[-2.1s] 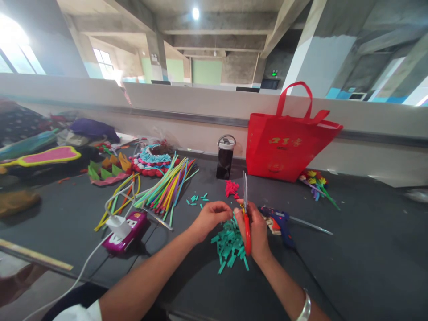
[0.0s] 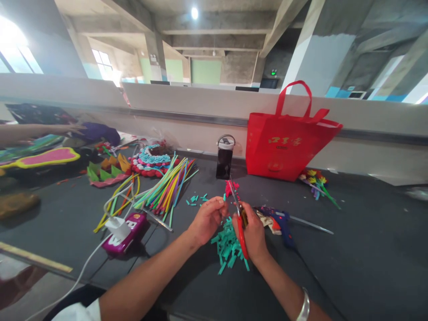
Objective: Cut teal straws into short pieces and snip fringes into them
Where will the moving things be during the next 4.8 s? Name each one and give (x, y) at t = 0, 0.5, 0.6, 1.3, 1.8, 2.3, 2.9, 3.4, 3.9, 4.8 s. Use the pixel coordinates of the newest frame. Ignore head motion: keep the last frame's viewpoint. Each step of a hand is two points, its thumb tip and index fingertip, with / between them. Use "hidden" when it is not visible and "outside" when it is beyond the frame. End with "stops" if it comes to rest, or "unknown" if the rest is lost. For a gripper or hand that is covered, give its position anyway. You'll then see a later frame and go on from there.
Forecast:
red-handled scissors: (239, 217) (247, 215) (249, 215) (242, 217) (232, 220) (232, 219) (232, 219) (233, 219) (253, 213) (253, 213)
short teal straw piece: (224, 197) (225, 198) (225, 199) (227, 200) (224, 197) (224, 198) (225, 199) (226, 201) (231, 204) (236, 215)
left hand: (224, 203)/(223, 209) (231, 218)/(232, 219) (232, 216)/(233, 216) (228, 207)/(227, 207) (225, 203)/(223, 203) (227, 204)/(225, 204) (226, 205)/(224, 204) (227, 205)/(226, 206) (231, 209)/(230, 213) (237, 220)/(235, 221)
right hand: (237, 215)/(236, 204) (241, 213)/(240, 203) (242, 212)/(242, 202) (240, 214)/(240, 203) (236, 222)/(232, 208) (236, 222)/(232, 209) (236, 222)/(231, 209) (237, 223)/(230, 211) (241, 211)/(243, 199) (241, 212)/(243, 201)

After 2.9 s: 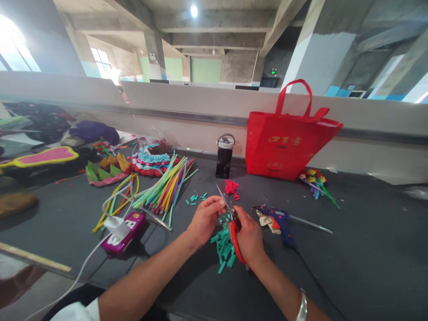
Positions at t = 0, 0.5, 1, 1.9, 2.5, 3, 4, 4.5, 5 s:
red-handled scissors: (231, 218) (232, 219) (252, 212) (252, 212) (231, 221) (231, 219) (232, 220) (236, 218) (243, 212)
short teal straw piece: (224, 198) (226, 200) (231, 203) (235, 214) (224, 196) (225, 197) (225, 200) (223, 196) hidden
left hand: (225, 204)/(223, 204) (227, 205)/(225, 205) (230, 209)/(229, 212) (236, 219)/(234, 220) (225, 205)/(224, 205) (226, 206)/(225, 206) (227, 205)/(225, 206) (224, 201)/(224, 205) (199, 196)/(202, 196)
right hand: (235, 221)/(231, 209) (236, 222)/(229, 210) (241, 210)/(242, 198) (241, 211)/(242, 200) (234, 222)/(230, 206) (235, 223)/(230, 208) (233, 222)/(227, 214) (235, 219)/(232, 208) (241, 213)/(239, 204)

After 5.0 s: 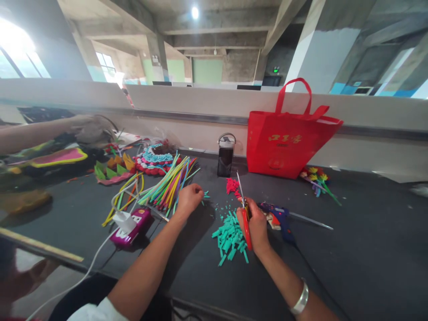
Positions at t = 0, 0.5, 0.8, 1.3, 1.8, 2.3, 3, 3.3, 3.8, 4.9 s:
red-handled scissors: (243, 209) (249, 205) (249, 205) (248, 205) (245, 206) (234, 212) stops
short teal straw piece: hidden hidden hidden (231, 205) (234, 209) (221, 188) (223, 193) (224, 194) (225, 196) (227, 197)
left hand: (201, 193)/(204, 193) (222, 206)/(226, 206) (228, 213)/(232, 213) (229, 206)/(228, 209) (236, 214)/(234, 214) (222, 195)/(222, 196) (225, 197)/(225, 199) (226, 197)/(226, 199) (226, 199)/(226, 201) (228, 203)/(228, 204)
right hand: (242, 209)/(240, 201) (246, 206)/(246, 196) (245, 206)/(245, 196) (240, 205)/(242, 196) (238, 207)/(238, 198) (234, 212)/(234, 199) (234, 216)/(231, 204) stops

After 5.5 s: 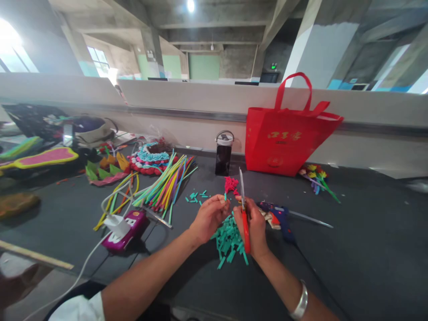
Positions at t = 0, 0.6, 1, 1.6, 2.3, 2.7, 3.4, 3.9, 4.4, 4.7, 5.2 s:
red-handled scissors: (243, 210) (251, 208) (249, 208) (230, 216) (230, 215) (230, 215) (250, 208) (253, 206) (252, 205) (231, 215) (231, 216)
short teal straw piece: (225, 196) (233, 211) (233, 212) (221, 191) (222, 193) (223, 194) (233, 205) (235, 211) (229, 200) (220, 192) (221, 194)
left hand: (226, 204)/(226, 206) (231, 211)/(231, 211) (234, 214)/(233, 215) (222, 198)/(220, 198) (223, 199)/(222, 199) (224, 198)/(222, 198) (234, 210)/(232, 212) (235, 211)/(233, 211) (229, 208)/(228, 209) (221, 198)/(220, 201) (223, 200)/(223, 202)
right hand: (237, 210)/(237, 200) (238, 207)/(241, 196) (238, 207)/(241, 197) (232, 218)/(228, 202) (233, 218)/(229, 203) (233, 218)/(227, 206) (238, 208)/(242, 195) (241, 206)/(244, 195) (243, 205)/(245, 195) (234, 217)/(231, 202) (235, 219)/(230, 203)

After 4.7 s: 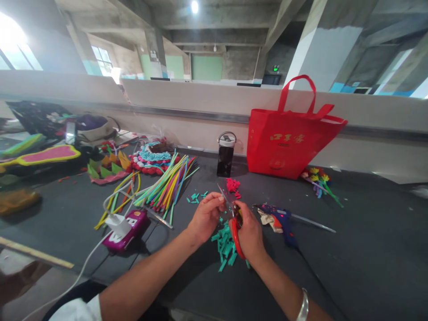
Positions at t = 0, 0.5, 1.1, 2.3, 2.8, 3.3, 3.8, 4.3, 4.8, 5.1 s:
red-handled scissors: (233, 217) (232, 218) (233, 218) (233, 219) (234, 219) (247, 211) (249, 207) (251, 206) (244, 210) (251, 210)
left hand: (224, 200)/(223, 203) (225, 202)/(225, 203) (226, 202)/(225, 204) (227, 204)/(225, 205) (229, 207)/(227, 208) (220, 196)/(219, 199) (209, 197)/(212, 193) (224, 210)/(227, 214) (235, 210)/(232, 209) (235, 213)/(234, 207)
right hand: (236, 219)/(233, 204) (237, 221)/(232, 205) (238, 220)/(232, 206) (237, 221)/(231, 207) (237, 220)/(231, 206) (243, 210)/(241, 203) (244, 206)/(245, 198) (246, 205)/(246, 198) (237, 210)/(239, 198) (243, 210)/(241, 198)

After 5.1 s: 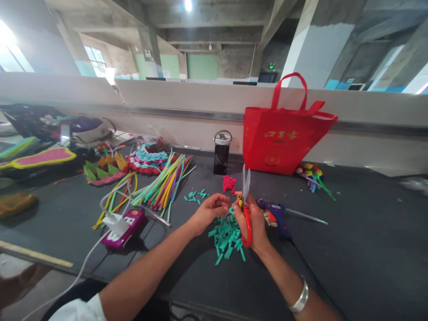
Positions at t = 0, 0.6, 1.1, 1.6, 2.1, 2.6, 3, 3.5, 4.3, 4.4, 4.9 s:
small cluster of teal straw pieces: (195, 195) (195, 195) (195, 195) (200, 196) (202, 229) (203, 228) hidden hidden hidden hidden hidden
left hand: (230, 209)/(229, 203) (233, 212)/(231, 215) (227, 215)/(230, 210) (200, 180)/(201, 178) (209, 209)/(214, 193) (205, 211)/(206, 204) (204, 229)/(203, 228) (200, 199)/(201, 197) (201, 209)/(202, 209) (202, 209)/(205, 209) (214, 216)/(215, 216)

